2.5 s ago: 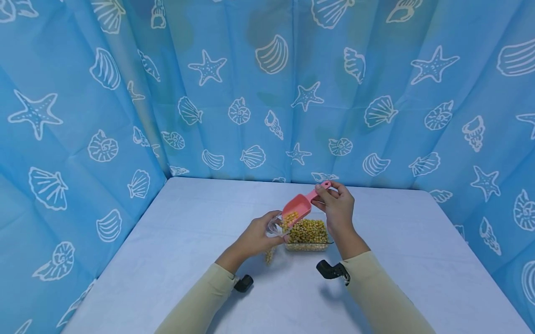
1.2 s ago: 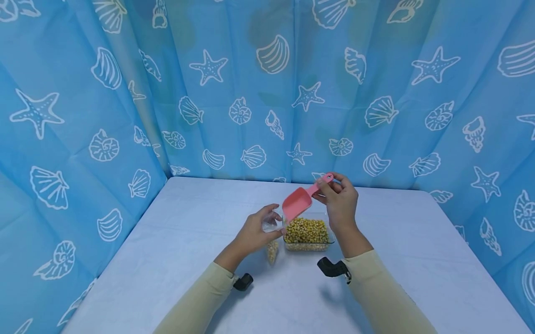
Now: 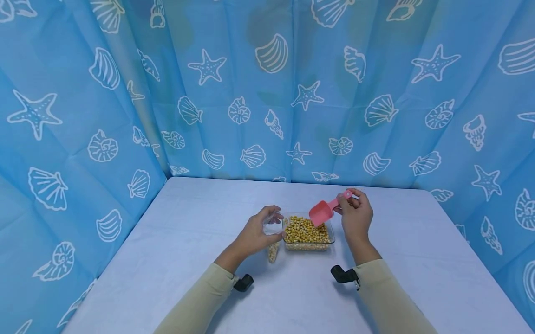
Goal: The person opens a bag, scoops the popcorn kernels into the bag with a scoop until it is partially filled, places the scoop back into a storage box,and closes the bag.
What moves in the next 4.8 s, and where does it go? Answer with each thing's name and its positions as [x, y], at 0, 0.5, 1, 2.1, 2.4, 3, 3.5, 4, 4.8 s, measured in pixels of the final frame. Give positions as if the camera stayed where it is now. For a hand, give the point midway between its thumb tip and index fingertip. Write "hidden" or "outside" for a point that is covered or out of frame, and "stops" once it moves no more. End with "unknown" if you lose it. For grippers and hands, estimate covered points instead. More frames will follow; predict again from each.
pink plastic scoop: [324, 211] [319, 212] [313, 213] [309, 216] [313, 215] [315, 214] [316, 208] [315, 204] [307, 205]
right hand: [344, 189] [342, 192] [335, 194] [328, 200] [335, 201] [338, 201] [339, 194] [339, 189] [331, 189]

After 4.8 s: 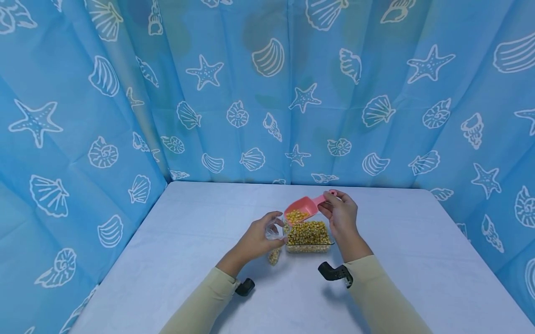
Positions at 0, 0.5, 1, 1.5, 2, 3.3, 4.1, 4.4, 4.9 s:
pink plastic scoop: [306, 207] [303, 209] [302, 210] [301, 210] [299, 208] [297, 206] [295, 203] [305, 200] [318, 207]
left hand: [289, 224] [290, 224] [290, 223] [289, 223] [288, 222] [287, 220] [284, 216] stops
right hand: [330, 190] [326, 190] [325, 189] [323, 188] [322, 186] [319, 182] [318, 179] [330, 177] [342, 184]

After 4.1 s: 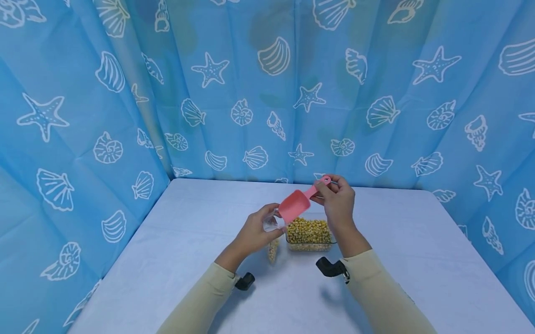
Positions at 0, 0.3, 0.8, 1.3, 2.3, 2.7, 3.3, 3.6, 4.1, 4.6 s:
pink plastic scoop: [299, 202] [309, 199] [322, 206] [335, 214] [324, 222] [319, 225] [310, 222] [310, 224] [312, 221] [317, 217]
right hand: [322, 178] [334, 177] [346, 184] [357, 190] [347, 202] [340, 203] [329, 201] [328, 204] [333, 205] [340, 203]

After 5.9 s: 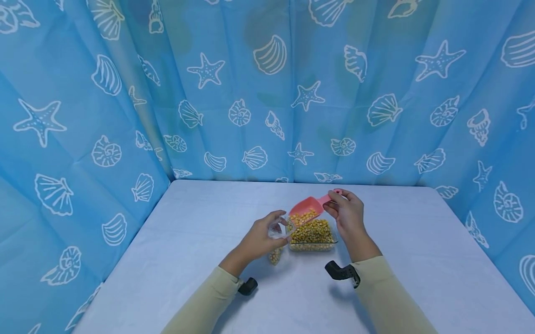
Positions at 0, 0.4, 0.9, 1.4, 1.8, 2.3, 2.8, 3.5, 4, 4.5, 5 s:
left hand: [293, 223] [292, 223] [291, 224] [291, 224] [291, 224] [291, 224] [291, 223] [288, 219] [282, 213] stops
right hand: [333, 189] [331, 186] [328, 186] [327, 186] [328, 186] [327, 185] [325, 184] [330, 179] [337, 185] [338, 191] [335, 195]

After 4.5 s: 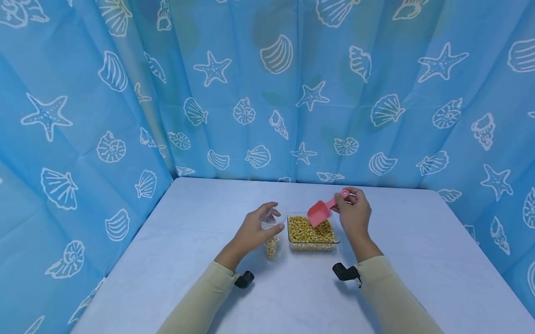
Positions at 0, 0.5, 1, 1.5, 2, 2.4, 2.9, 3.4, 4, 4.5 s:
pink plastic scoop: [322, 211] [318, 213] [313, 213] [314, 219] [312, 219] [314, 215] [316, 213] [316, 207] [311, 205] [308, 206]
right hand: [342, 189] [338, 193] [335, 195] [332, 201] [333, 202] [336, 202] [338, 199] [338, 192] [334, 188] [331, 187]

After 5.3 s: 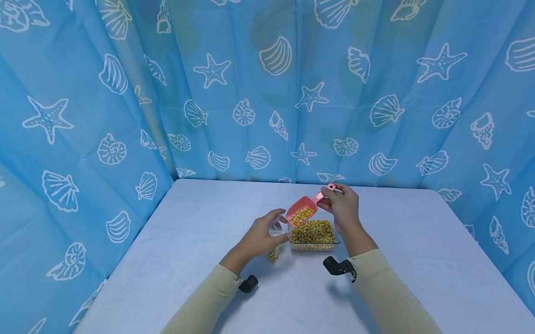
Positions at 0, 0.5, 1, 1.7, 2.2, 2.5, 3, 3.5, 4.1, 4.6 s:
pink plastic scoop: [306, 208] [306, 208] [305, 208] [304, 207] [305, 205] [306, 204] [316, 202] [328, 215] [329, 221] [326, 226]
right hand: [327, 185] [327, 184] [326, 183] [325, 183] [325, 181] [327, 179] [338, 180] [350, 192] [350, 199] [347, 207]

